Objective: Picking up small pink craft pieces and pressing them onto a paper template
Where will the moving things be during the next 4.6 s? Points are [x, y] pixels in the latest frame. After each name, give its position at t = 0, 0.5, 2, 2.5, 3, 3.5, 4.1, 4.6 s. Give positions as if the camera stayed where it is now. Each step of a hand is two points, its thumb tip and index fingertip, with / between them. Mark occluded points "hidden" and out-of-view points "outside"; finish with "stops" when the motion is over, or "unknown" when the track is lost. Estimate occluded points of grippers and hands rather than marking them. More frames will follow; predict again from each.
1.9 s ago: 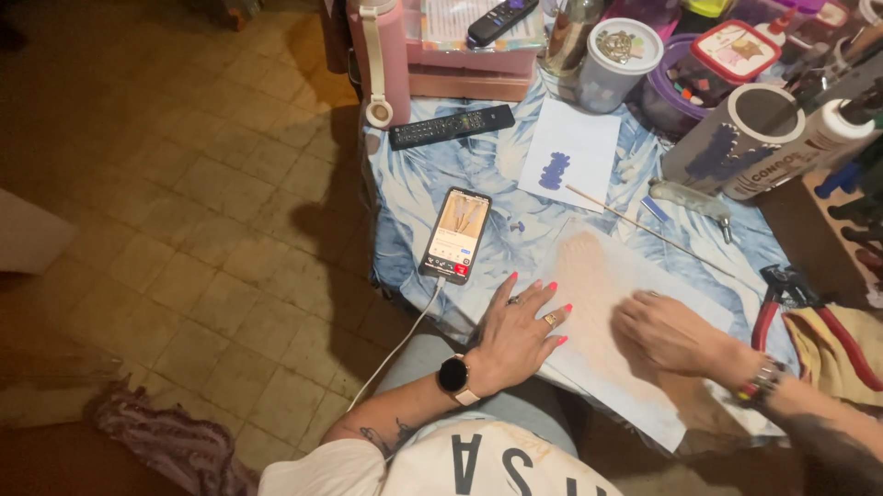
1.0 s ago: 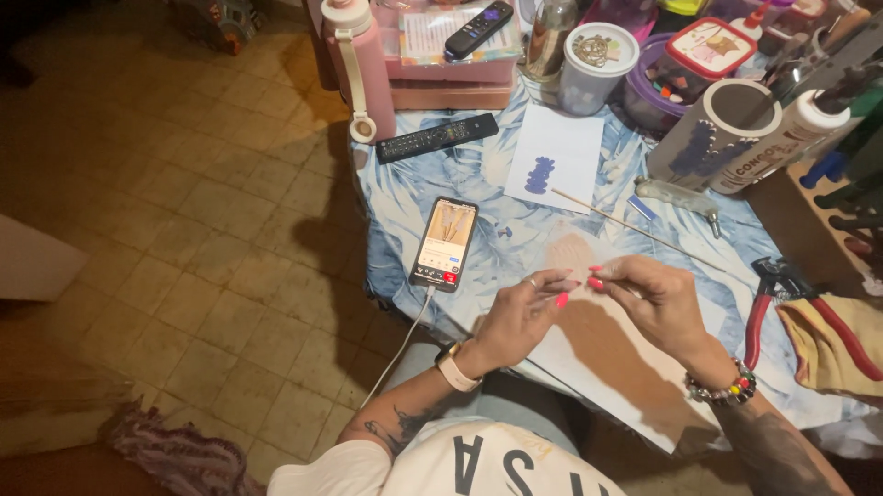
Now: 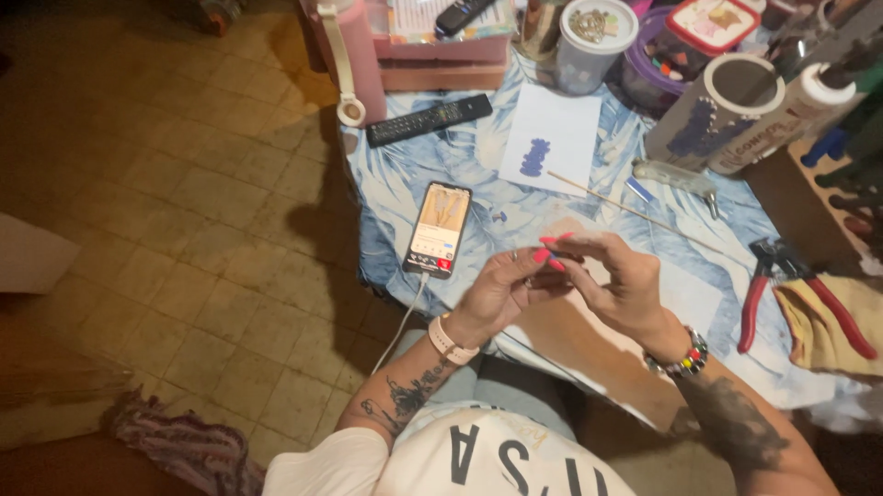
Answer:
small blue craft piece: [550, 258] [544, 247] hidden [545, 129] stops
left hand: [541, 248]/[560, 258] [534, 241]/[549, 243] [536, 208]/[519, 173] stops
right hand: [554, 258]/[558, 238] [547, 260]/[564, 222] [546, 118]/[549, 129] [553, 123]/[546, 124] stops

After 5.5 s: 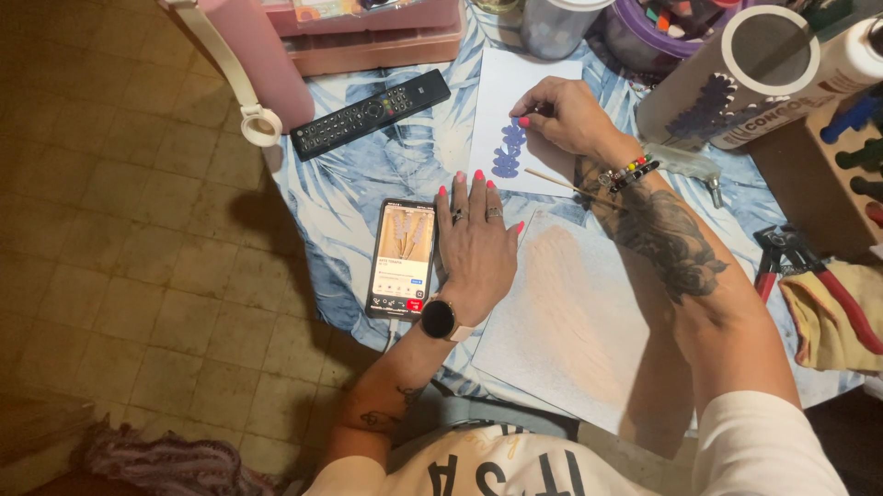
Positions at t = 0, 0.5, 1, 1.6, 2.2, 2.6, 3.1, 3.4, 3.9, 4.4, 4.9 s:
small blue craft piece: hidden hidden [477, 247] [477, 247] [487, 270] [533, 299] [551, 334] [556, 350] [569, 362] hidden hidden
white sandpaper sheet with peach dust: [584, 318] [584, 318] [584, 318] [584, 318] [584, 318] [584, 318] [584, 318] [584, 318] [584, 318] [602, 321] [609, 328]
left hand: [516, 226]/[490, 187] [544, 247]/[519, 201] [505, 361]/[497, 326] [436, 331]/[422, 306] [461, 315]/[454, 283] [523, 341]/[533, 309] [550, 348]/[554, 332] [557, 356]/[560, 336] [566, 370]/[569, 342] [570, 420]/[577, 384] [572, 431]/[574, 386]
right hand: [525, 114]/[516, 115] [585, 136]/[574, 130] [614, 251]/[610, 241] [501, 251]/[495, 239] [503, 268]/[499, 257] [543, 294]/[547, 264] [553, 315]/[558, 282] [558, 334]/[543, 347] [573, 345]/[563, 360] [646, 382]/[656, 384] [565, 320]/[577, 322]

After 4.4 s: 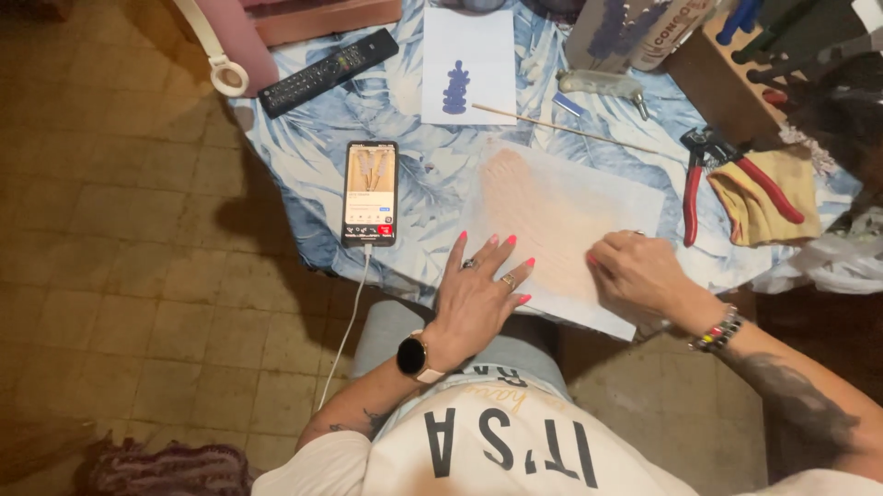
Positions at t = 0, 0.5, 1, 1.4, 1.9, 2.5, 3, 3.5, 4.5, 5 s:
small blue craft piece: hidden hidden hidden hidden hidden hidden [529, 209] hidden hidden [518, 223]
left hand: [526, 296]/[530, 267] [530, 306]/[528, 269] [532, 308]/[528, 270] [531, 306]/[527, 268] [530, 304]/[525, 268] [542, 250]/[529, 203] [519, 218]/[524, 187] [523, 263]/[523, 230] [515, 273]/[506, 236] [511, 237]/[519, 207]
right hand: [594, 264]/[603, 264] [514, 214]/[524, 215] [511, 202]/[521, 203] [594, 271]/[601, 270] [495, 173]/[504, 177] [554, 209]/[557, 218] [529, 199]/[527, 217] [572, 244]/[583, 239] [630, 210]/[642, 206] [521, 219]/[529, 235]

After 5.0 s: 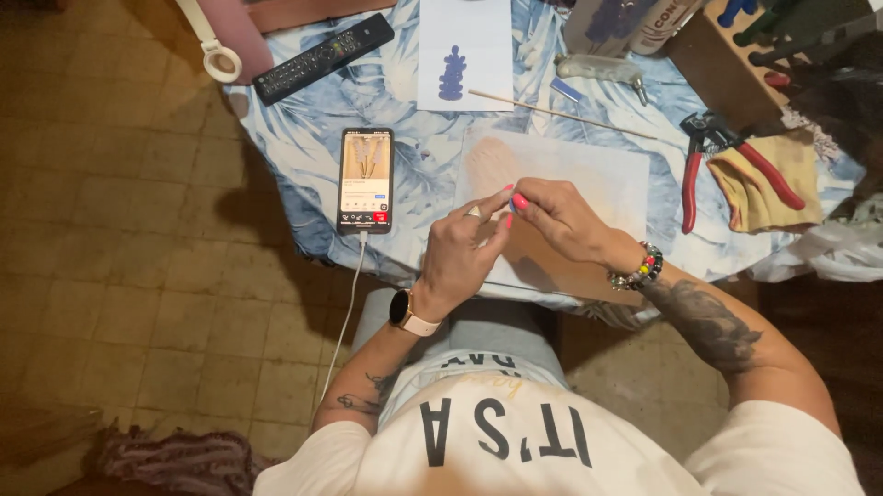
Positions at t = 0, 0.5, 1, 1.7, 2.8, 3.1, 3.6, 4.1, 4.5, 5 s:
small blue craft piece: [512, 207] [505, 207] hidden hidden [505, 172] [486, 170] [489, 176] hidden hidden hidden
left hand: [505, 221]/[512, 191] [501, 220]/[501, 200] [503, 250]/[495, 218] [500, 253]/[492, 223] [485, 194]/[487, 156] [476, 189]/[483, 157] [487, 187]/[486, 168] [503, 247]/[500, 216] [504, 256]/[500, 224] [498, 256]/[498, 221]
right hand: [515, 203]/[524, 220] [508, 202]/[517, 220] [562, 227]/[571, 226] [563, 247]/[564, 240] [506, 177]/[514, 185] [490, 171]/[494, 186] [496, 171]/[507, 201] [553, 219]/[554, 211] [502, 205]/[508, 203] [578, 252]/[574, 247]

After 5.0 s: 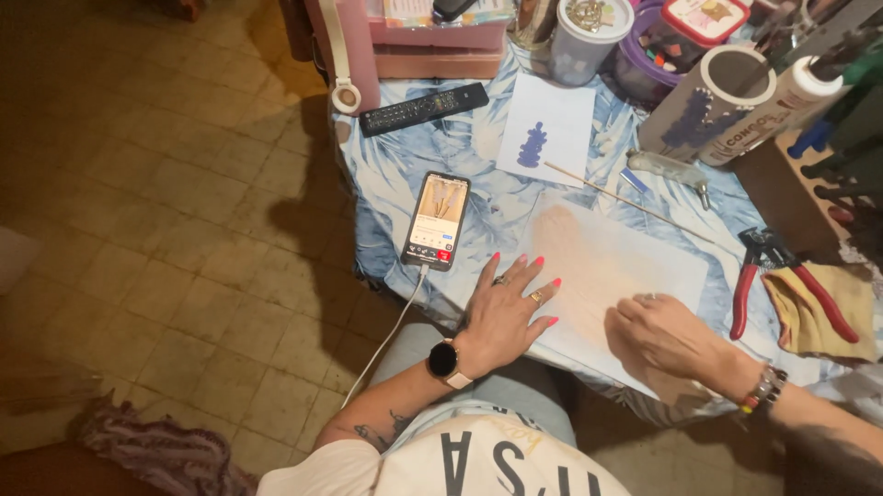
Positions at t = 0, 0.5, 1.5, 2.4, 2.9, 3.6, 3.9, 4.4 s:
left hand: [553, 319]/[558, 286] [554, 319]/[557, 289] [554, 319]/[556, 288] [571, 267]/[580, 249] [574, 302]/[571, 279] [555, 328]/[557, 295] stops
right hand: [627, 334]/[622, 327] [553, 251]/[560, 243] [627, 332]/[626, 323] [579, 257]/[581, 275] [592, 291]/[599, 294] [568, 279]/[574, 280] [619, 325]/[620, 321] [597, 300]/[598, 303]

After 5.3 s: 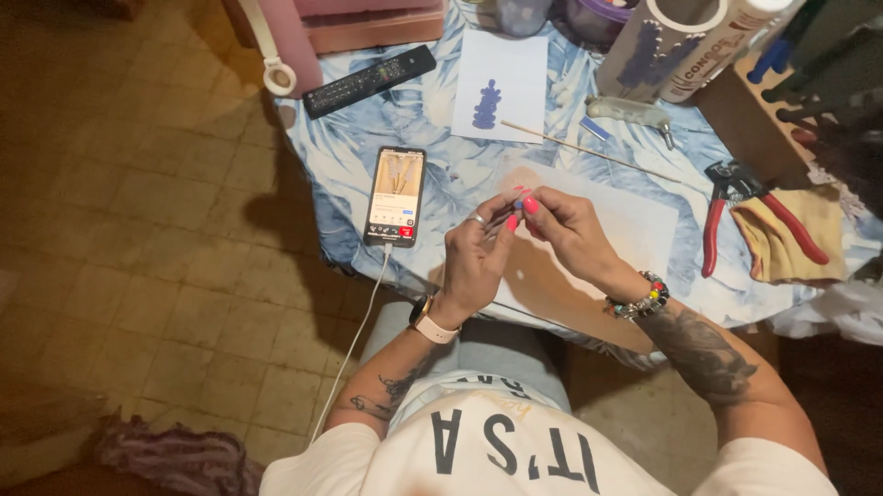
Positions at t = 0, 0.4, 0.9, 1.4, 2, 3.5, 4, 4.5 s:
small blue craft piece: [520, 204] [519, 211] [524, 221] [528, 227] hidden hidden [535, 220] [537, 222]
left hand: [512, 221]/[516, 193] [514, 222]/[521, 201] [519, 231]/[523, 211] [522, 240]/[518, 209] [521, 281]/[522, 252] [534, 252]/[535, 225] [525, 225]/[532, 199] [527, 227]/[529, 210]
right hand: [525, 201]/[527, 230] [523, 204]/[524, 234] [527, 208]/[528, 239] [533, 215]/[532, 236] [530, 231]/[536, 228] [580, 227]/[584, 232] [535, 209]/[540, 230] [540, 210]/[540, 237]

